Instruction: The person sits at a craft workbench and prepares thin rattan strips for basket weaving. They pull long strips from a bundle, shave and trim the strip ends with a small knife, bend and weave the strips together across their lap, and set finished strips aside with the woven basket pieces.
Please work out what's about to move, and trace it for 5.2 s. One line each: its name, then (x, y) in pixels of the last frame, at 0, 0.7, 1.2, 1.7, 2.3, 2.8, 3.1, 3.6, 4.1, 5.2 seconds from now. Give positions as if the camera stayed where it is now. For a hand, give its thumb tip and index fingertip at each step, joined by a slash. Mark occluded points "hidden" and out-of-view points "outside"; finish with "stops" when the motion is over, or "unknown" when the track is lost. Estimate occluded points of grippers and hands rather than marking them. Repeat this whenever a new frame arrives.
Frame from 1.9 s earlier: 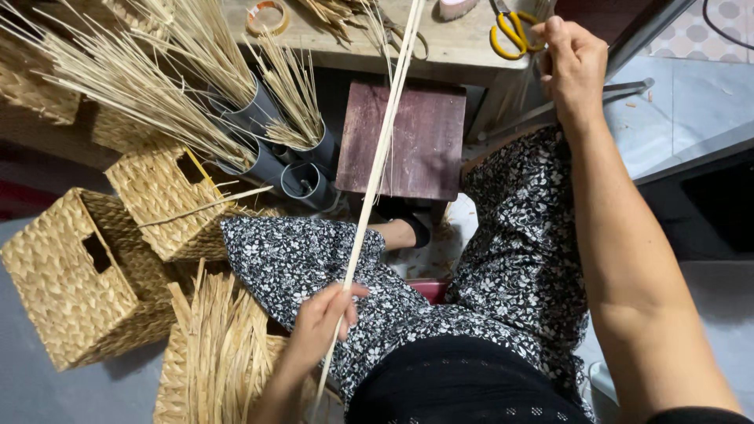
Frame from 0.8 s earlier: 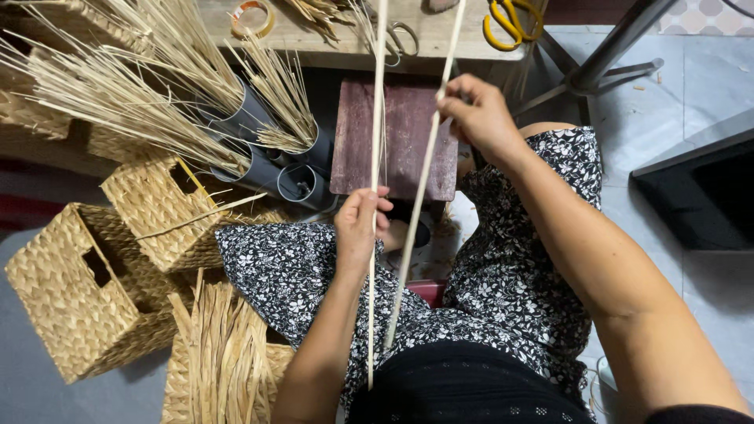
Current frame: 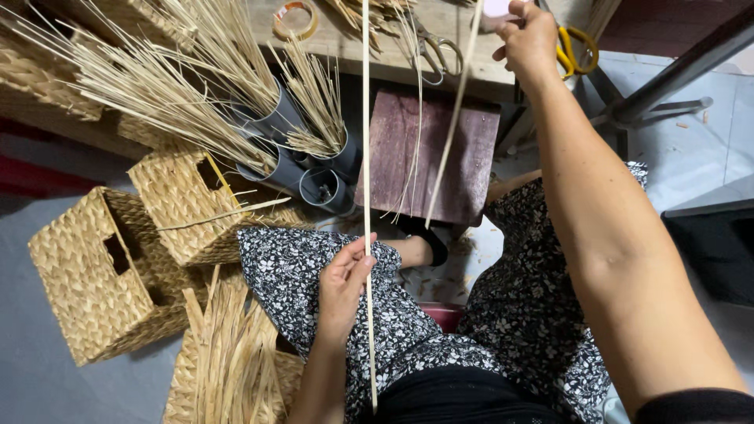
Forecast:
small black-handled knife: (515, 73) (484, 90) (510, 228) (581, 226) (592, 251) hidden hidden hidden (498, 262) (532, 362)
long pale rattan strip: (366, 177) (280, 195) (256, 227) (299, 254) (308, 275) (413, 260) (441, 276) (438, 277) (419, 347) (368, 332)
left hand: (371, 259)/(372, 238) (330, 229)/(324, 218) (337, 253)/(336, 246) (345, 293)/(362, 289) (483, 286)/(487, 265) (563, 290)/(580, 277) (584, 321)/(599, 302) (572, 343)/(585, 320) outside/(588, 392) (478, 322)/(483, 312)
right hand: (497, 20)/outside (464, 119)/(451, 108) (494, 253)/(490, 245) (542, 240)/(540, 247) (550, 258)/(539, 259) (636, 247)/(623, 249) (667, 250)/(647, 247) (623, 256)/(590, 252) (525, 291)/(506, 298) (555, 374)/(514, 302)

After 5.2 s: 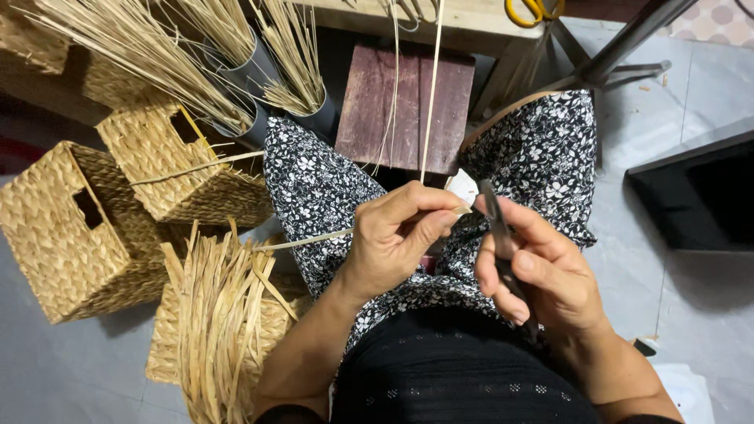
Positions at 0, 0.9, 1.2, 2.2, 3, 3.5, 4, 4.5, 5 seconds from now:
small black-handled knife: (504, 250) (487, 273) (486, 272) (485, 277) (477, 279) (472, 275) (468, 254) (476, 268) (470, 262)
long pale rattan strip: (349, 232) (339, 234) (339, 234) (340, 240) (339, 244) stops
left hand: (454, 214)/(458, 205) (446, 241)/(445, 230) (446, 241)/(443, 232) (448, 247)/(445, 240) (439, 251)/(441, 247) (436, 250)/(439, 246) (439, 234)/(443, 230) (442, 246)/(445, 241) (439, 242)/(443, 238)
right hand: (525, 253)/(487, 201) (510, 267)/(469, 233) (509, 266)/(469, 237) (501, 272)/(470, 248) (490, 275)/(465, 256) (485, 269)/(464, 255) (482, 254)/(464, 237) (490, 263)/(469, 248) (484, 254)/(467, 243)

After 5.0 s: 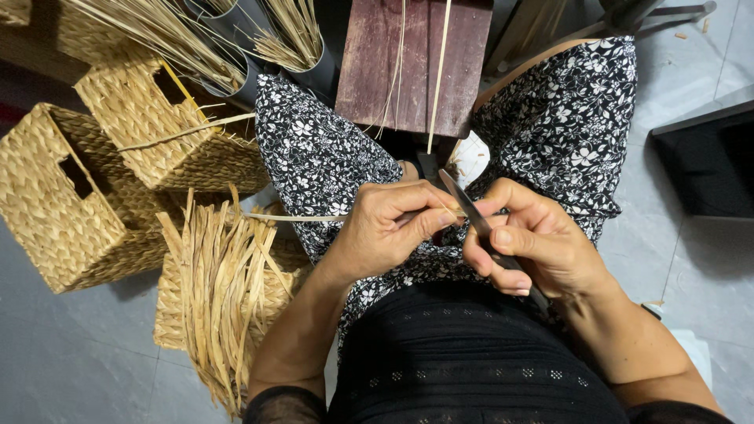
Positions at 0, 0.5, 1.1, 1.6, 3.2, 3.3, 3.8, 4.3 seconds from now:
small black-handled knife: (485, 236) (485, 233) (477, 223) (472, 216) hidden hidden (449, 190) (483, 116)
long pale rattan strip: (342, 218) (340, 216) (338, 219) (342, 218) hidden hidden (478, 113) (469, 135)
left hand: (451, 213)/(456, 209) (450, 214)/(455, 210) (448, 212)/(451, 209) (443, 205)/(445, 206) (446, 237)/(445, 216) (456, 242)/(460, 225) (428, 216)/(438, 238) (402, 262)/(402, 284)
right hand: (501, 226)/(483, 214) (500, 224)/(482, 214) (493, 213)/(475, 207) (492, 203)/(478, 202) outside (752, 180)/outside (447, 207)/(463, 151) (484, 136)/(479, 101)

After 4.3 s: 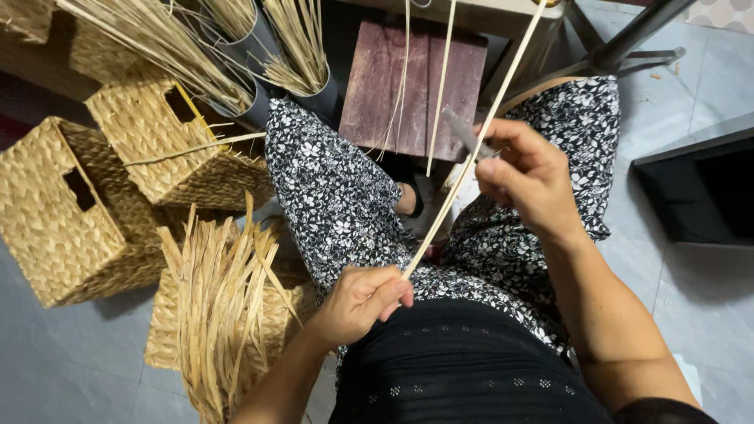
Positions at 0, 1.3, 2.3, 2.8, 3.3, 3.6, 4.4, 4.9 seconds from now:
small black-handled knife: (481, 148) (457, 128) (462, 106) (471, 86) (482, 58) (488, 42) outside outside
long pale rattan strip: (468, 165) (425, 168) (426, 155) (401, 194) (396, 226) (361, 193) (374, 155) (370, 145)
thin pale rattan strip: hidden hidden hidden hidden hidden (384, 146) (461, 133) (451, 88)
left hand: (403, 281)/(402, 303) (376, 250)/(384, 265) (395, 218)/(406, 235) (373, 250)/(384, 265) (356, 279)/(365, 298) (347, 236)/(363, 242) (368, 174)/(373, 169) (361, 175)/(368, 174)
right hand: (481, 166)/(477, 134) (455, 139)/(457, 115) (455, 114)/(455, 97) (464, 92)/(461, 67) (518, 44)/(519, 21) (481, 72)/(475, 50) (510, 3)/(509, 9) unknown

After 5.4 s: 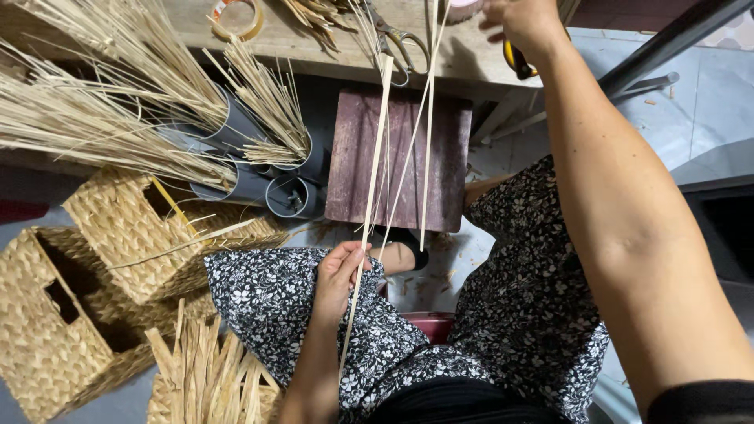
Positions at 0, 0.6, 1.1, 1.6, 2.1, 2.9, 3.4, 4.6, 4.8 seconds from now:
small black-handled knife: (520, 57) (415, 70) (482, 97) hidden hidden (543, 349) (535, 375) (497, 416) (497, 417)
long pale rattan strip: (368, 218) (363, 205) (364, 202) (365, 279) (337, 351) (318, 405) outside outside outside
left hand: (359, 251)/(367, 247) (355, 257)/(361, 253) (305, 309)/(310, 293) (296, 318)/(298, 303) (345, 337)/(350, 323) (440, 375)/(438, 369) (429, 367)/(436, 351) (453, 362)/(457, 358) (460, 367)/(461, 364)
right hand: (475, 9)/(474, 3) (398, 87)/(401, 83) (460, 34)/(468, 40) (502, 192)/(503, 195) (494, 304)/(490, 295) (491, 371)/(471, 326) (532, 389)/(507, 292) (518, 419)/(484, 331) (518, 420)/(487, 336)

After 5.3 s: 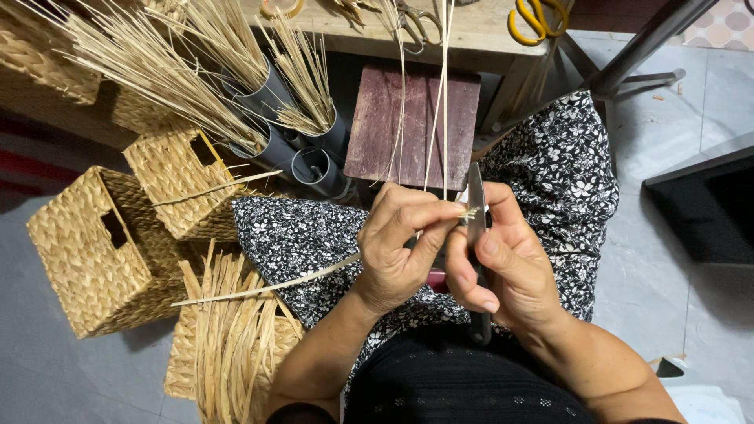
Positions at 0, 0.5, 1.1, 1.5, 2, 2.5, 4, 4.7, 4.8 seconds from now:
small black-handled knife: (477, 247) (503, 220) (457, 233) (483, 214) (457, 222) (451, 216) (437, 217) (449, 195) (443, 198)
long pale rattan strip: (335, 267) (353, 240) (409, 210) (463, 181) (478, 168) (484, 160) (478, 141) (509, 110) (504, 108)
left hand: (455, 220)/(452, 206) (434, 210)/(444, 191) (425, 205)/(430, 197) (413, 205)/(422, 199) (412, 204)/(418, 200) (409, 204)/(415, 201) (399, 205)/(407, 203) stops
right hand: (489, 234)/(469, 195) (519, 209)/(500, 172) (468, 201)/(459, 192) (481, 187)/(474, 177) (454, 190)/(449, 184) (450, 187)/(447, 183) (436, 196)/(429, 190) (448, 181)/(441, 178) (444, 181)/(438, 179)

